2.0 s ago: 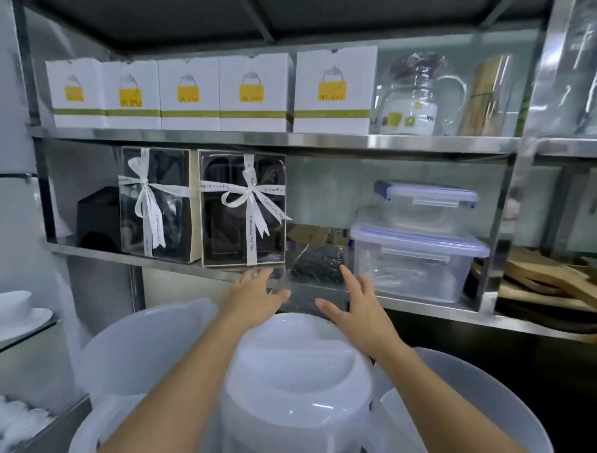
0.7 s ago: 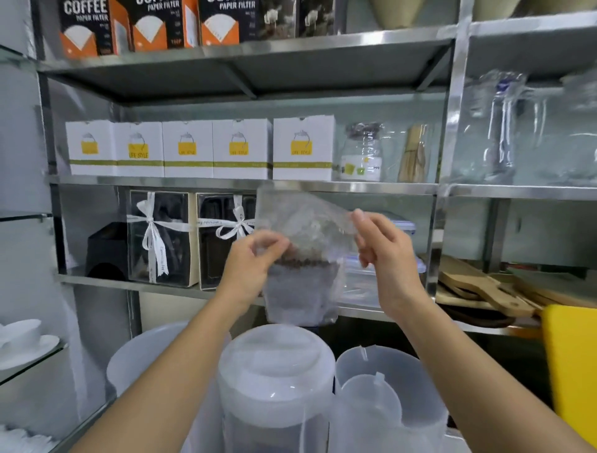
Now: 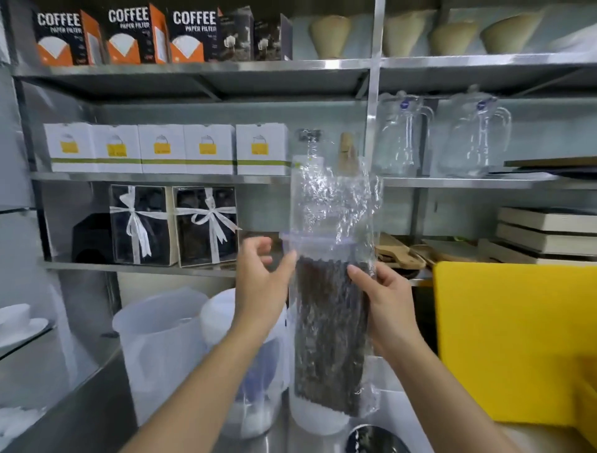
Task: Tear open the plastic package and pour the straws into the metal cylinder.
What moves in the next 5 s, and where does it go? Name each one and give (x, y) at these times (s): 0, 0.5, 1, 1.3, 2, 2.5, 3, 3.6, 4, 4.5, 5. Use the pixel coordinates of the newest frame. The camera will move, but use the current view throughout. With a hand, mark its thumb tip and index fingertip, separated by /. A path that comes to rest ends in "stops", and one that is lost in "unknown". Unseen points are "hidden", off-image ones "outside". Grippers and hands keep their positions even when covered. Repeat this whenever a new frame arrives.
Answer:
clear plastic package: (332, 288) (380, 329) (397, 376) (411, 402) (399, 419) (414, 372) (456, 371) (470, 438) (443, 403) (440, 361) (446, 346)
bundle of black straws: (328, 334) (370, 406) outside outside outside (454, 451) outside outside outside outside outside
left hand: (294, 249)/(275, 239) (387, 322)/(371, 301) (385, 322)/(394, 334) (399, 338)/(403, 348) (394, 364)/(385, 366) (404, 328)/(405, 329) (431, 359)/(364, 240) (429, 362)/(429, 359) (426, 353)/(410, 338) (329, 304)/(259, 270) (322, 294)/(324, 295)
right hand: (348, 267)/(341, 271) (355, 338)/(361, 310) (371, 358)/(378, 340) (396, 364)/(401, 352) (451, 384)/(442, 383) (426, 418)/(415, 333) (503, 379)/(504, 369) (521, 379)/(493, 363) (503, 423)/(486, 399) (543, 410)/(547, 411) (539, 395)/(543, 400)

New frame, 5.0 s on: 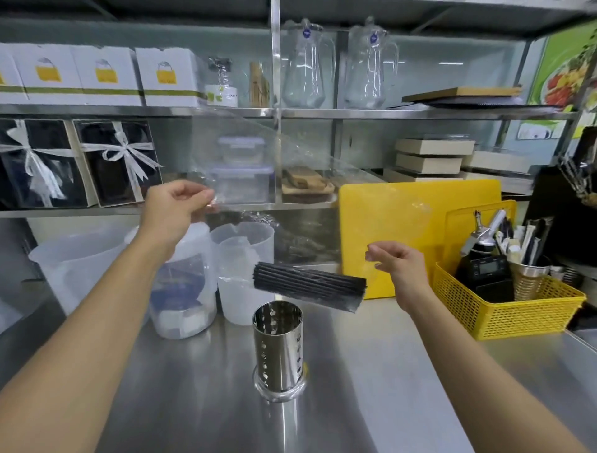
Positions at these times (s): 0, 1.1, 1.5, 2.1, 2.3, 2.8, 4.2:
clear plastic package: (303, 219) (348, 251) (371, 259) (369, 258) (365, 254) (313, 238) (243, 234)
bundle of black straws: (310, 285) (383, 302) (381, 306) (380, 310) (381, 301) (336, 284) (284, 315)
left hand: (212, 192)/(211, 189) (276, 221)/(242, 178) (394, 223)/(396, 186) (383, 205)/(382, 208) (369, 201)/(370, 203) (282, 200)/(287, 197) (179, 231)/(179, 228)
right hand: (367, 248)/(368, 250) (421, 247)/(420, 247) (422, 252)/(422, 252) (433, 270)/(431, 272) (429, 258)/(428, 259) (368, 210)/(369, 211) (309, 179)/(309, 180)

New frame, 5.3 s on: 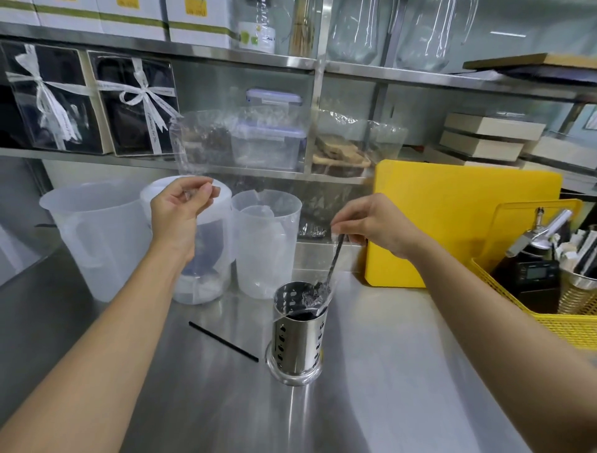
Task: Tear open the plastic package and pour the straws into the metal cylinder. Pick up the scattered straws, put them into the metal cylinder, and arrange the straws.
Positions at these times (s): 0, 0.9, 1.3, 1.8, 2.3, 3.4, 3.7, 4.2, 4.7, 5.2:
clear plastic package: (280, 205) (284, 187) (327, 176) (434, 324) (446, 421) (430, 403) stops
single black straw: (224, 342) (224, 342) (224, 342) (224, 342) (224, 342) (224, 342) (224, 342) (221, 346) (213, 279) (295, 265)
left hand: (210, 188)/(211, 181) (203, 171)/(203, 164) (253, 162)/(253, 164) (365, 262)/(359, 265) (388, 355)/(375, 340) (281, 381)/(275, 377) (230, 356)/(236, 339) (206, 371)/(219, 361) (215, 282)/(215, 278) (298, 263)/(295, 256)
right hand: (331, 231)/(332, 231) (349, 197)/(351, 203) (418, 158)/(420, 172) (511, 279)/(516, 291) (518, 381)/(524, 393) (336, 350)/(342, 322) (296, 360)/(312, 305) (292, 356)/(310, 317) (296, 356)/(309, 322) (291, 354)/(309, 319)

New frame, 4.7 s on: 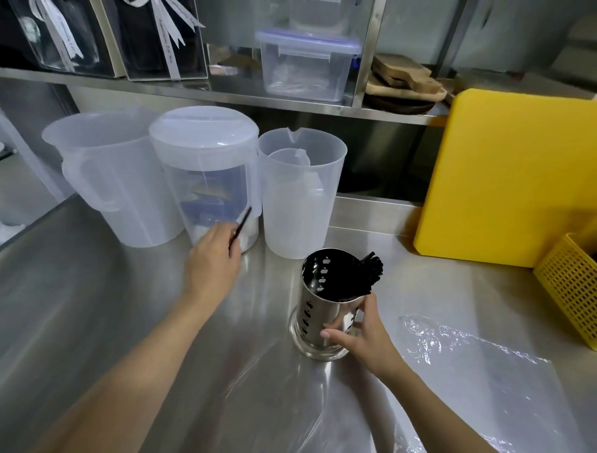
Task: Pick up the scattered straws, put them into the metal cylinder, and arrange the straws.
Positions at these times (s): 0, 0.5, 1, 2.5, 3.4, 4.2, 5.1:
single black straw: (233, 238) (332, 233) hidden hidden hidden hidden hidden
left hand: (234, 243)/(234, 238) (337, 234)/(334, 224) (350, 277)/(340, 245) (354, 246)/(351, 222) (354, 241)/(352, 234) (354, 207)/(347, 197) (361, 197)/(368, 186)
right hand: (325, 336)/(343, 300) (319, 335)/(344, 294) (352, 312)/(374, 266) (354, 246)/(348, 240) (346, 231)/(344, 228) (346, 228)/(343, 219) (343, 233)/(341, 231)

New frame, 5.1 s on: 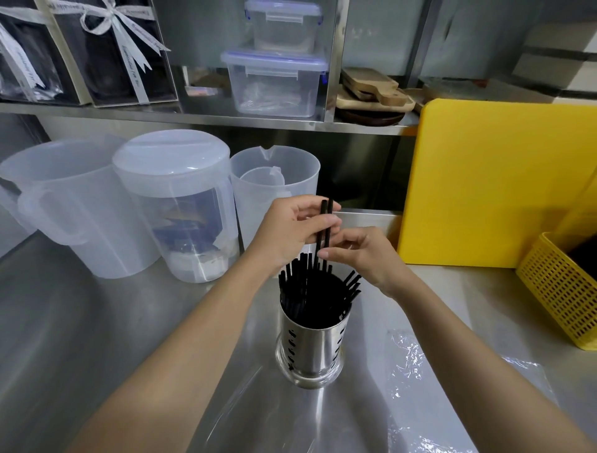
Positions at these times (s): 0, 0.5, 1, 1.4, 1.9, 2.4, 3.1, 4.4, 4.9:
pair of black straws: (323, 245) (292, 196) (307, 230) (288, 221) (369, 207) hidden hidden hidden hidden
pair of black straws: hidden hidden hidden hidden hidden hidden (324, 283) (323, 201) (308, 206)
left hand: (332, 217)/(339, 204) (245, 159)/(249, 156) (264, 196)/(271, 196) (243, 193)/(247, 190) (288, 209)/(288, 210) (322, 244)/(324, 236) (329, 266)/(333, 242) (289, 157)/(281, 143) (261, 204)/(259, 202)
right hand: (317, 253)/(317, 251) (334, 245)/(325, 203) (324, 248)/(309, 220) (341, 242)/(324, 222) (377, 165)/(367, 195) (345, 224)/(342, 228) (330, 259)/(324, 260) (329, 222)/(323, 227) (353, 214)/(351, 199)

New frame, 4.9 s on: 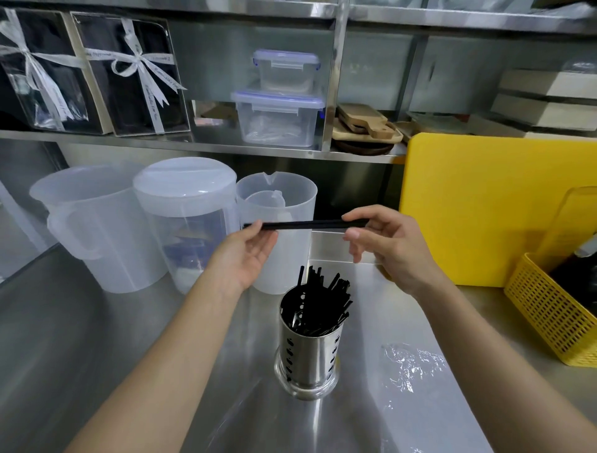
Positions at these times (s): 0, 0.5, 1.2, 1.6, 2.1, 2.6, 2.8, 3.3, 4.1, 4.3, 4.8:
pair of black straws: (306, 225) (340, 246) hidden hidden hidden hidden hidden hidden hidden hidden hidden
single black straw: (298, 295) (298, 295) (299, 297) (292, 272) (309, 241) hidden hidden hidden hidden hidden hidden
left hand: (265, 223)/(263, 222) (271, 257)/(274, 255) (308, 288)/(310, 271) (296, 251)/(295, 253) (279, 222)/(282, 223) (278, 240)/(279, 246) (292, 254)/(293, 259) (316, 345)/(317, 320) (315, 299)/(311, 299) (317, 293)/(315, 291) (324, 277)/(329, 262)
right hand: (344, 232)/(342, 219) (357, 213)/(351, 215) (312, 272)/(316, 266) (330, 252)/(326, 250) (311, 249)/(305, 222) (307, 278)/(315, 268) (307, 309)/(311, 298) (313, 328)/(313, 320) (315, 296)/(310, 285) (316, 289)/(312, 277) (315, 271)/(313, 258)

